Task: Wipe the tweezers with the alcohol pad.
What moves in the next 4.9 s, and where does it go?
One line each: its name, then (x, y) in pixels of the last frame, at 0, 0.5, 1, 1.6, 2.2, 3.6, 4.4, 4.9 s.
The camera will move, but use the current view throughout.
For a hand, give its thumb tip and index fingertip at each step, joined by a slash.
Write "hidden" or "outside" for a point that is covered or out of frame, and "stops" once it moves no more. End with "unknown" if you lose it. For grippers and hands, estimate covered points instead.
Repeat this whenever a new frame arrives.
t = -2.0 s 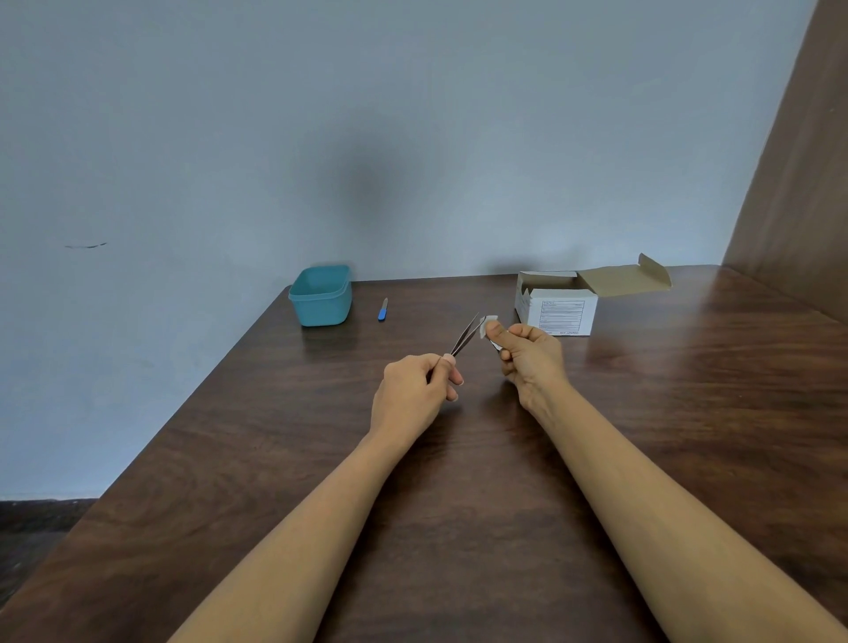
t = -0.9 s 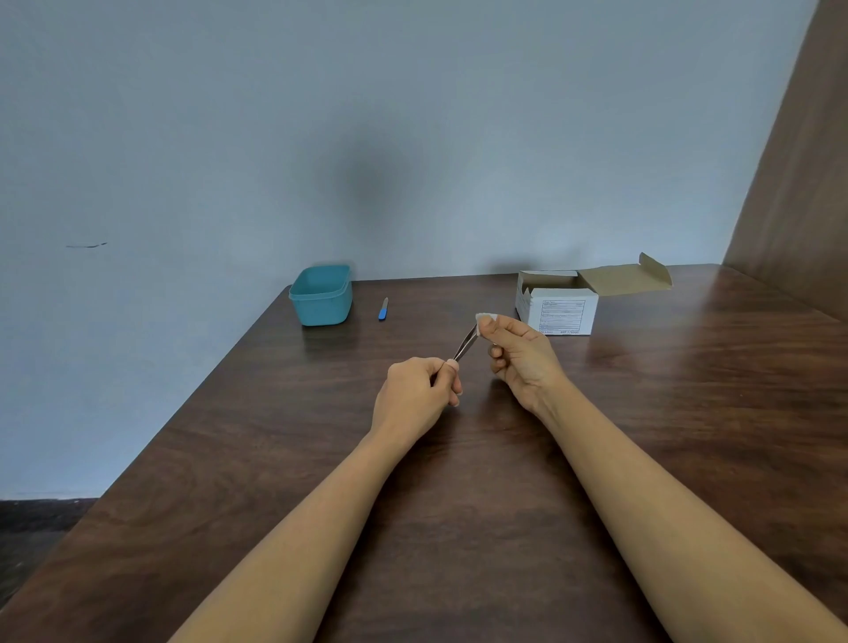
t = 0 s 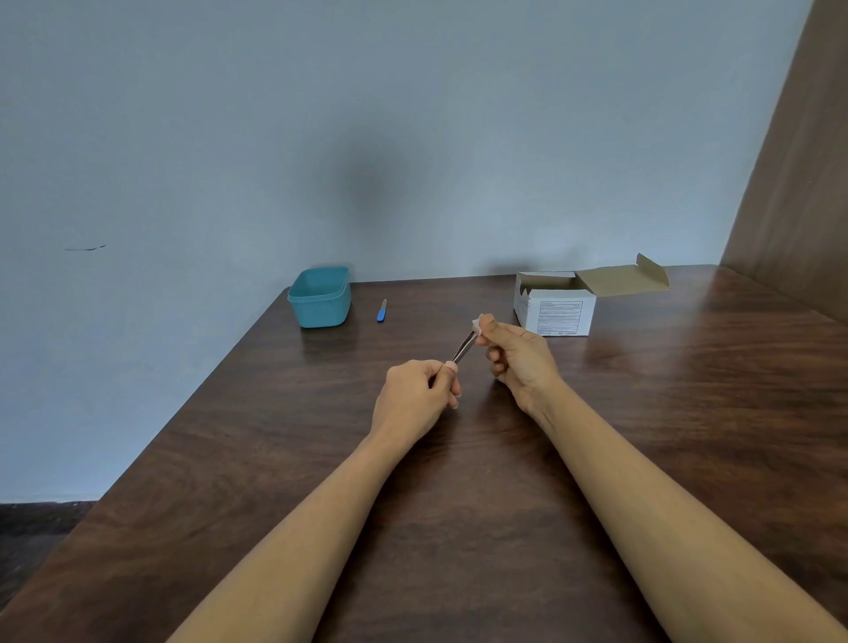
metal tweezers: (462, 350) (459, 347) (461, 354) (462, 336) (459, 352) (422, 362) (414, 343) (414, 349)
white alcohol pad: (478, 325) (465, 335) (468, 333) (454, 343) (460, 341) (424, 378) (428, 369) (429, 373)
left hand: (451, 356)/(459, 391) (450, 359)/(457, 391) (454, 361)/(457, 392) (449, 359)/(454, 385) (448, 363)/(448, 389) (426, 332)/(434, 339) (407, 311)/(421, 321) (409, 315)/(424, 328)
right hand: (477, 316)/(473, 326) (456, 331)/(461, 341) (465, 326)/(467, 334) (452, 333)/(456, 351) (454, 330)/(460, 353) (416, 374)/(425, 388) (428, 368)/(430, 364) (431, 374)/(423, 366)

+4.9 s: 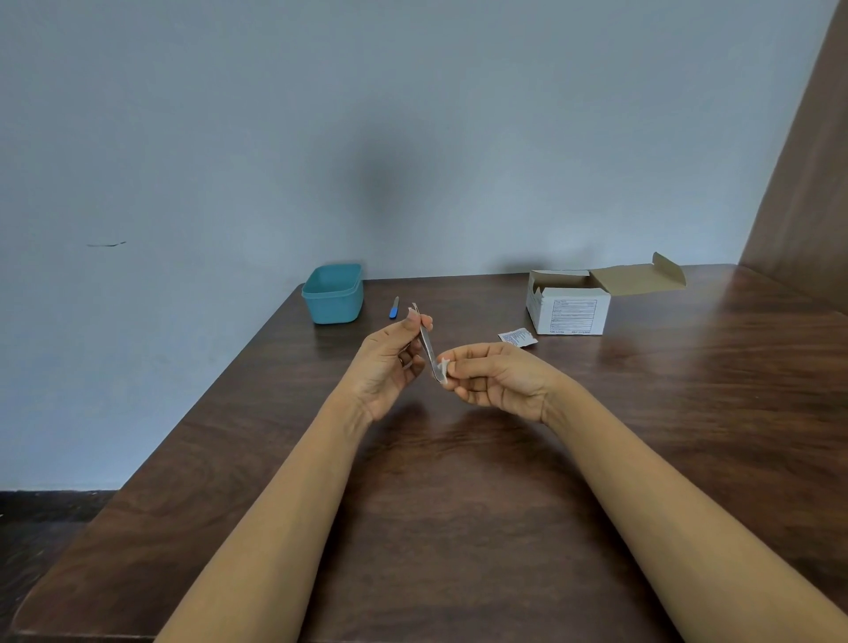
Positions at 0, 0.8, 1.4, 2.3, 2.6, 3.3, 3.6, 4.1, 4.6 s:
metal tweezers: (428, 346) (418, 338) (420, 338) (427, 342) (427, 342) (428, 342) (428, 338) (434, 343) (470, 314)
white alcohol pad: (443, 370) (434, 379) (443, 369) (443, 373) (444, 367) (433, 370) (432, 364) (435, 364) (465, 325)
left hand: (423, 312)/(438, 325) (412, 311)/(420, 317) (408, 305)/(421, 316) (418, 310)/(432, 321) (418, 312)/(431, 322) (425, 319)/(434, 323) (425, 315)/(433, 320) (437, 321)/(447, 326) (445, 325)/(460, 343)
right hand: (444, 371)/(436, 363) (430, 381)/(445, 359) (440, 368)/(452, 363) (440, 371)/(448, 367) (443, 366)/(447, 361) (436, 368)/(462, 349) (432, 360)/(469, 345) (433, 358)/(460, 337) (466, 321)/(498, 327)

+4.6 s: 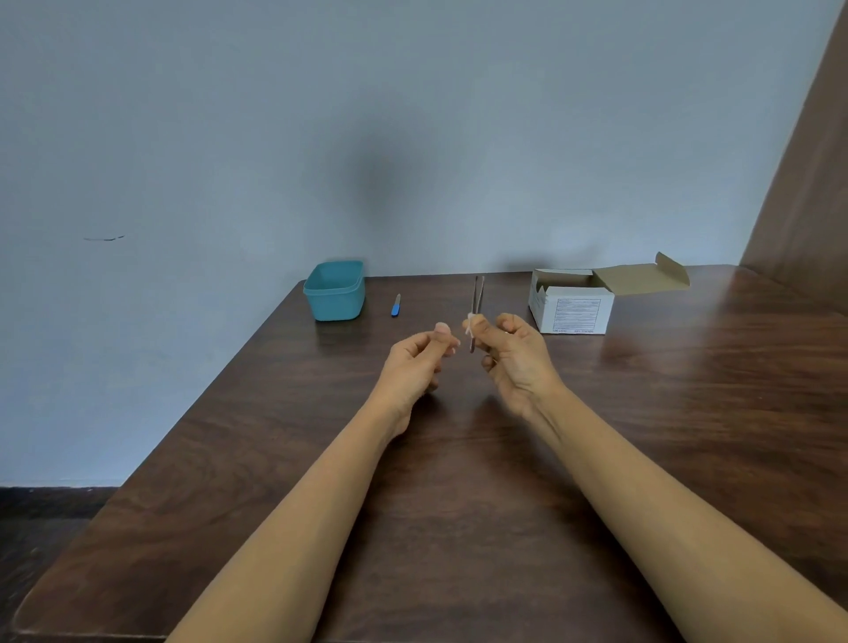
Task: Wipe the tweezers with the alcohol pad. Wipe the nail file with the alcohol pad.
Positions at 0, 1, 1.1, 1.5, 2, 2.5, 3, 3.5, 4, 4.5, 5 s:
metal tweezers: (476, 312) (485, 319) (487, 320) (502, 331) (412, 296) (317, 259) hidden hidden hidden hidden hidden
white alcohol pad: (470, 322) (482, 318) (486, 315) (517, 311) (479, 324) (436, 302) (430, 300) (431, 300) (441, 297) (445, 298) (462, 301)
nail file with blue handle: (396, 306) (396, 306) (396, 306) (396, 306) (396, 306) (396, 306) (396, 306) (396, 306) (396, 306) (402, 298) (415, 310)
left hand: (450, 322)/(465, 341) (473, 350)/(482, 361) (473, 350)/(482, 363) (480, 361)/(489, 376) (405, 317)/(415, 326) (311, 274)/(306, 277) (317, 282)/(315, 276) (317, 286)/(314, 278) (397, 268)/(378, 269) (387, 300)/(383, 299) (406, 317)/(396, 324)
right hand: (471, 319)/(503, 325) (480, 314)/(482, 320) (483, 313)/(481, 318) (510, 305)/(516, 309) (481, 321)/(514, 329) (437, 298)/(453, 299) (430, 292)/(429, 289) (430, 293)/(431, 291) (439, 289)/(431, 283) (439, 295)/(445, 288) (447, 296)/(446, 296)

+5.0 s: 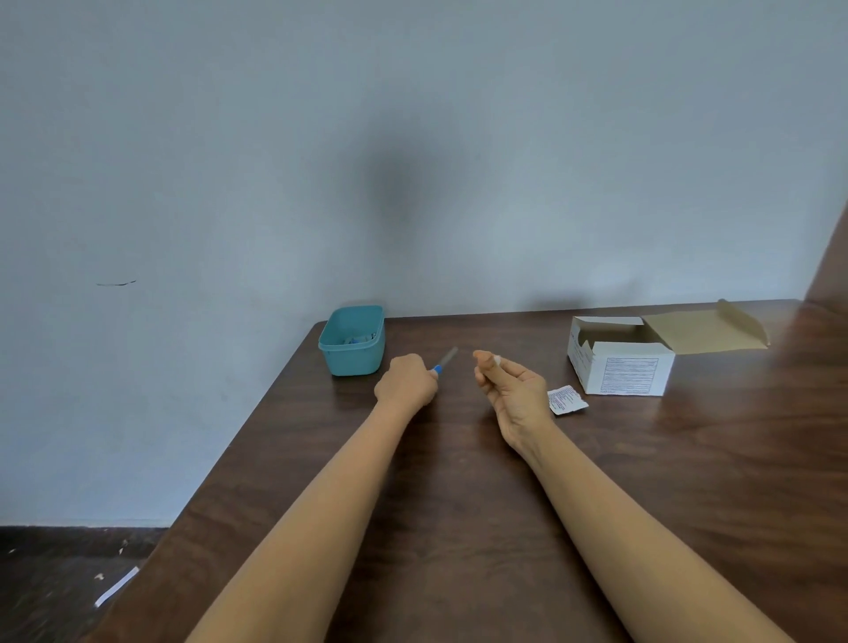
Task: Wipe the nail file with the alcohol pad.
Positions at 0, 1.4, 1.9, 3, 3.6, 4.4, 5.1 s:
white alcohol pad: (496, 361) (537, 407) (529, 404) (537, 419) (537, 417) (537, 414) (543, 412)
nail file with blue handle: (441, 365) (514, 441) (512, 436) (523, 443) (525, 444) stops
left hand: (431, 373)/(420, 379) (506, 445)/(499, 453) (504, 443)/(497, 450) (513, 453)/(505, 457) (515, 452)/(506, 461) stops
right hand: (478, 356)/(477, 354) (546, 403)/(534, 395) (539, 411)/(531, 394) (533, 403)/(536, 404) (535, 406)/(537, 403) (537, 401)/(536, 403) (541, 397)/(538, 401)

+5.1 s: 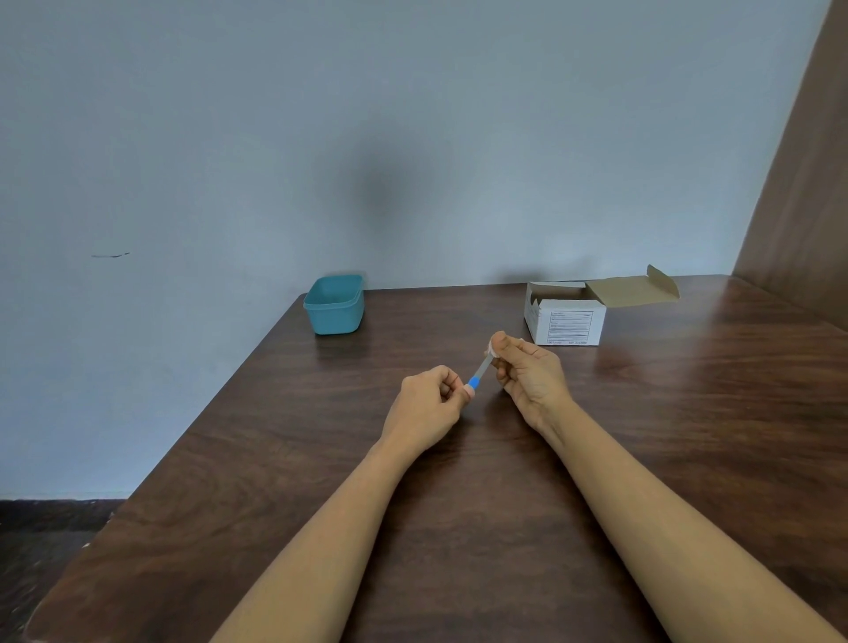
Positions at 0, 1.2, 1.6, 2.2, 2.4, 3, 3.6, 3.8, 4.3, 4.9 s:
white alcohol pad: (492, 349) (485, 332) (461, 354) (468, 358) (469, 358) (470, 361) (470, 360) (474, 357) (496, 338) (471, 350)
nail file with blue handle: (480, 375) (479, 362) (465, 355) (470, 360) (472, 360) (471, 365) (472, 364) (475, 364) (483, 371) (461, 345)
left hand: (472, 384)/(465, 389) (473, 373)/(475, 386) (463, 368)/(464, 383) (465, 372)/(457, 384) (468, 376)/(458, 386) (468, 381)/(459, 389) (467, 381)/(458, 390) (472, 382)/(464, 390) (480, 385)/(469, 391) (458, 359)/(458, 370)
right hand: (490, 336)/(488, 340) (487, 336)/(482, 327) (465, 358)/(462, 353) (463, 365)/(479, 356) (465, 365)/(480, 354) (464, 369)/(478, 357) (462, 368)/(476, 362) (465, 365)/(487, 353) (487, 343)/(492, 338) (474, 347)/(472, 339)

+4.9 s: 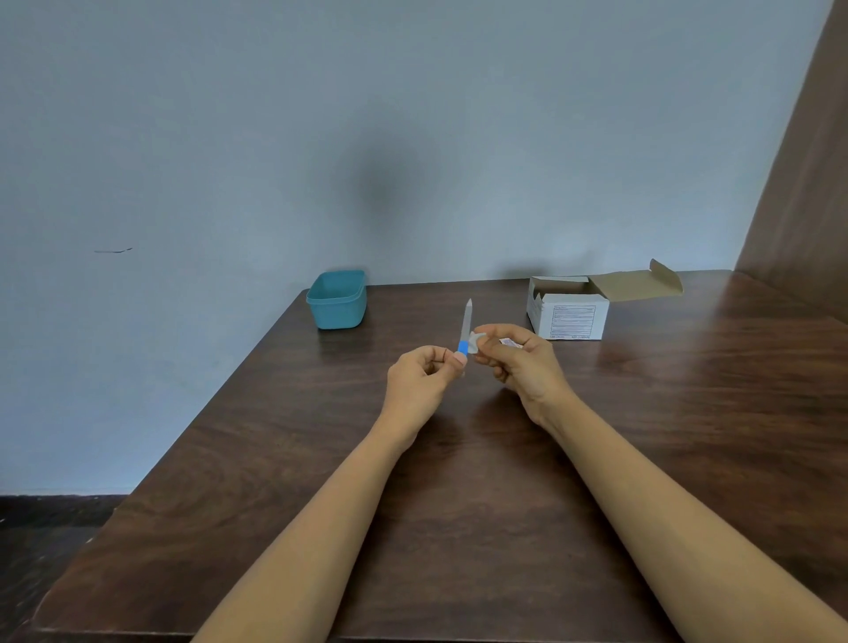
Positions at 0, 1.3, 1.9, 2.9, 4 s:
left hand: (461, 352)/(461, 363) (464, 358)/(471, 373) (464, 361)/(473, 373) (462, 362)/(477, 376) (469, 366)/(482, 384)
right hand: (477, 341)/(476, 332) (463, 350)/(483, 345) (463, 352)/(488, 350) (469, 346)/(474, 345) (467, 346)/(482, 347)

